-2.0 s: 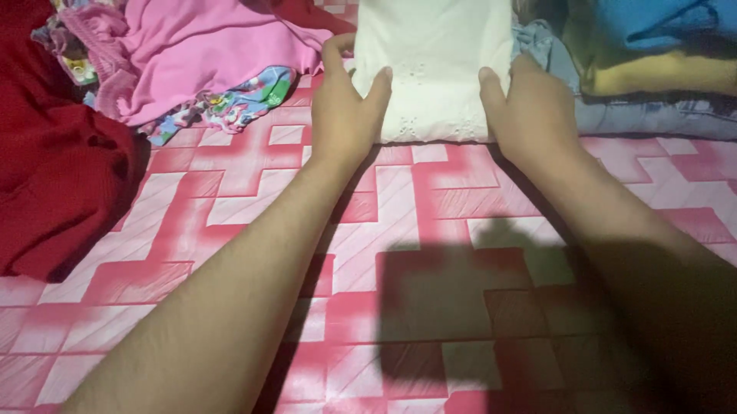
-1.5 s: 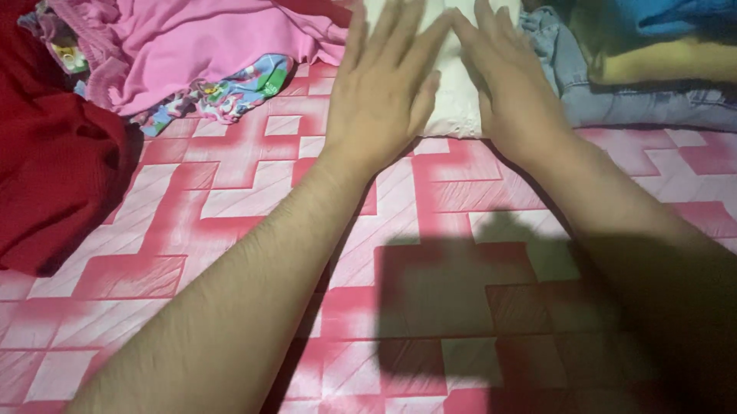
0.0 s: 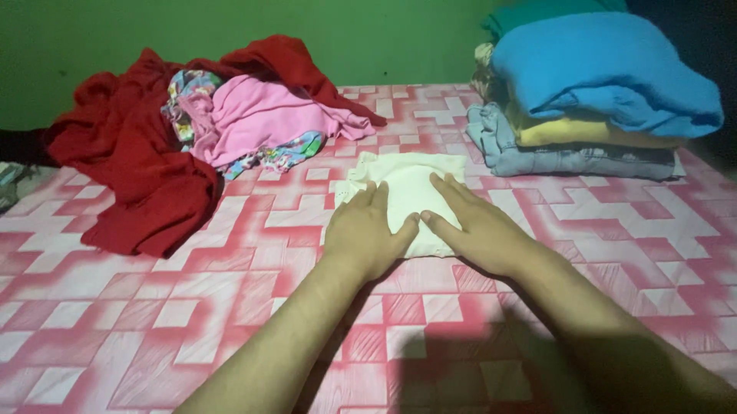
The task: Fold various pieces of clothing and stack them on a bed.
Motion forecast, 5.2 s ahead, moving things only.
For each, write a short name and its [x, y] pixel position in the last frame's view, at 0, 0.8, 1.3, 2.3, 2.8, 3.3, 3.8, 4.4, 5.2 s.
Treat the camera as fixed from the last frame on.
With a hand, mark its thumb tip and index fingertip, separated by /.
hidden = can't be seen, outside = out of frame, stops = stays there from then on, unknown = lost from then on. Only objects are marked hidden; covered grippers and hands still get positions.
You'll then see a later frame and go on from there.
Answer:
white folded garment: [408, 198] [409, 221] [407, 211] [503, 58] [565, 66] [578, 72] [561, 97] stops
left hand: [414, 220]/[377, 182] [400, 186]/[390, 162] [356, 172]/[344, 155] [448, 27]/[436, 73] [525, 42]/[505, 62] [582, 23]/outside [557, 57]/[542, 49] [552, 56]/[538, 49] [552, 64]/[538, 50]
right hand: [428, 219]/[435, 175] [413, 183]/[407, 160] [441, 167]/[438, 147] [550, 61]/[529, 60] [623, 45]/[631, 53] [602, 21]/[606, 5] [579, 44]/[577, 38] [574, 44]/[570, 38] [583, 48]/[578, 35]

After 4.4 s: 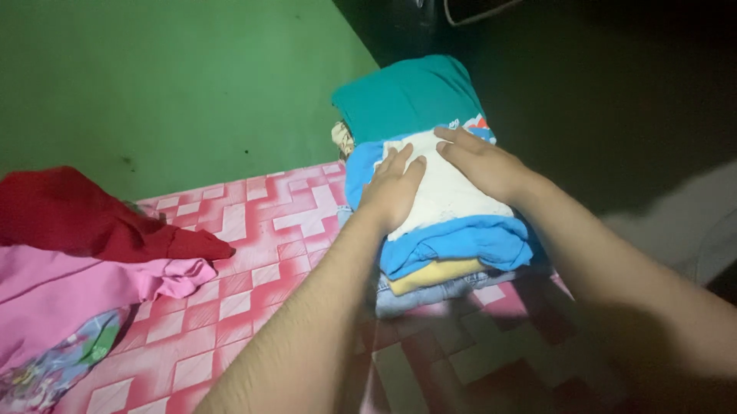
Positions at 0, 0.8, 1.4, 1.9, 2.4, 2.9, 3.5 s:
white folded garment: [443, 184] [444, 185] [437, 182] [436, 169] [470, 169] stops
left hand: [422, 159]/[408, 142] [423, 169]/[408, 146] [415, 175]/[400, 152] [342, 227]/[343, 202] outside/[252, 385] outside/[215, 411] [44, 360]/[64, 331]
right hand: [442, 147]/[438, 130] [451, 152]/[445, 131] [456, 156]/[454, 134] [427, 169]/[417, 126] [283, 384]/[279, 338] [278, 397]/[276, 343] [271, 397]/[267, 346]

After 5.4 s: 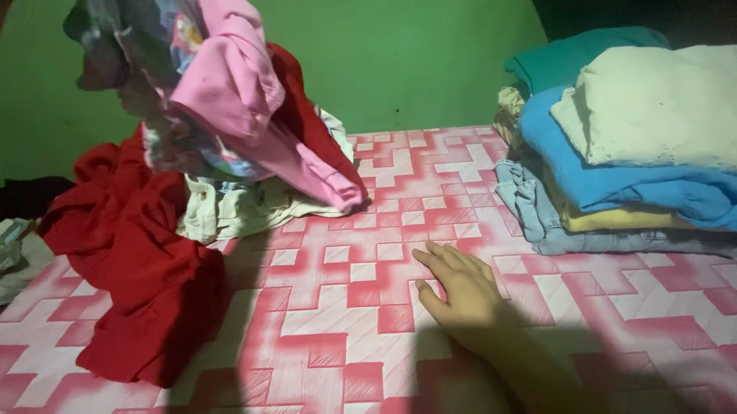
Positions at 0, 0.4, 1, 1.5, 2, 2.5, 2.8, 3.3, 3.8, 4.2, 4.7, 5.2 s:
blue floral dress: hidden [237, 121] [317, 198] [317, 219] [367, 177] [489, 128] [474, 177] [436, 213] [448, 243] [447, 251] stops
pink garment: hidden [313, 132] [313, 132] [324, 146] [235, 83] [231, 185] [227, 206] [200, 213] stops
red garment: [138, 247] [138, 247] [138, 247] [138, 247] [120, 167] [144, 158] [115, 210] [136, 249] stops
right hand: [421, 288]/[420, 251] [416, 283]/[416, 250] [378, 199]/[355, 171] [356, 246]/[347, 233] [441, 166]/[399, 143] [636, 19]/[601, 17] [540, 72]/[519, 68] [451, 201]/[429, 185] [443, 296]/[430, 255] [436, 304]/[429, 249] [437, 308]/[439, 261] [435, 300]/[440, 259]

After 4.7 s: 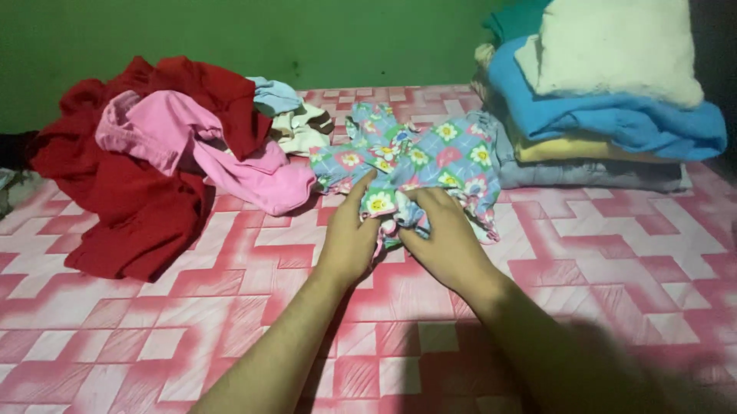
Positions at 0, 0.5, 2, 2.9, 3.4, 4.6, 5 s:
blue floral dress: [409, 163] [409, 165] [437, 121] [342, 157] [367, 189] [379, 245] [381, 246]
left hand: [374, 222]/[374, 173] [377, 219]/[376, 169] [364, 127]/[345, 93] [257, 28]/[284, 46] [230, 107]/[243, 110] [247, 180]/[218, 153] [331, 254]/[324, 211]
right hand: [403, 234]/[406, 194] [402, 228]/[407, 194] [494, 48]/[496, 0] [488, 108]/[482, 116] [474, 97]/[482, 106] [456, 165]/[448, 150] [411, 248]/[401, 219]

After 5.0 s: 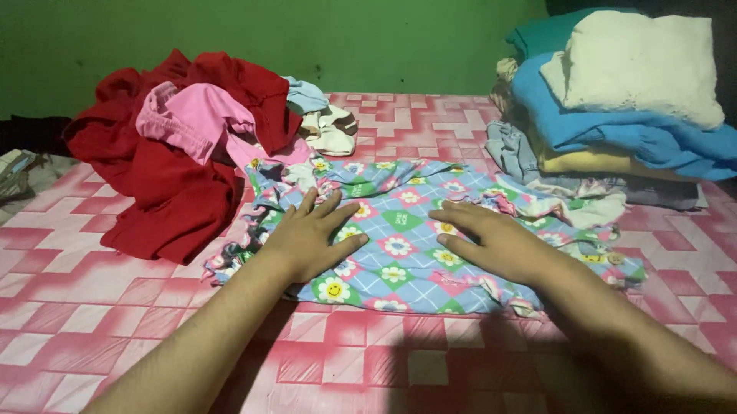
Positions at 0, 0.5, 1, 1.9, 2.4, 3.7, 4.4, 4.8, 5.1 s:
blue floral dress: [409, 239] [390, 230] [401, 241] [420, 248] [425, 250] [406, 253] [402, 243] [410, 256] [410, 257]
left hand: [362, 244]/[353, 203] [327, 239]/[317, 198] [337, 264]/[322, 215] [441, 244]/[431, 219] [332, 203]/[318, 179] [323, 233]/[304, 191] [406, 285]/[396, 239] [322, 257]/[301, 208] [318, 267]/[301, 223]
right hand: [443, 241]/[432, 214] [531, 224]/[550, 234] [557, 206]/[571, 199] [554, 207]/[556, 153] [555, 267]/[581, 200] [469, 237]/[481, 197] [426, 299]/[426, 247] [512, 274]/[511, 232] [639, 279]/[647, 285]

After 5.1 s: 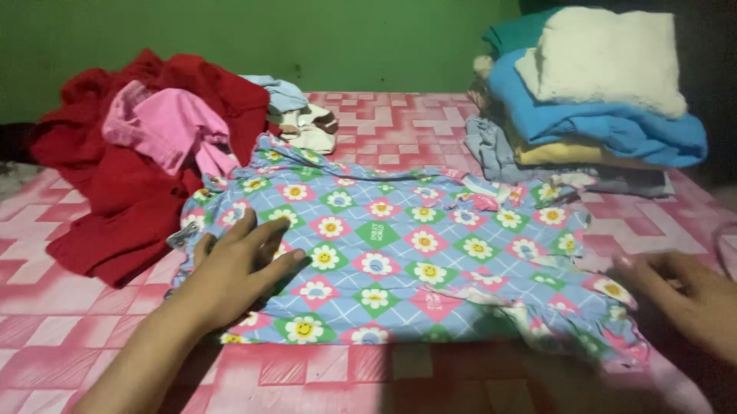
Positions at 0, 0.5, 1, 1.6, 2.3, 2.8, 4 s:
blue floral dress: [391, 251] [399, 256] [393, 254] [395, 257] [402, 248] [397, 229] [386, 225]
left hand: [300, 262]/[283, 219] [353, 311]/[348, 261] [350, 332]/[343, 262] [300, 346]/[312, 288] [259, 295]/[254, 272] [268, 240]/[261, 236] [216, 203]/[203, 204]
right hand: [611, 267]/[619, 273] [619, 303]/[644, 284] [664, 310]/[653, 327] [670, 319]/[654, 293] [600, 349]/[572, 312] [585, 262]/[580, 256] [561, 248]/[557, 234]

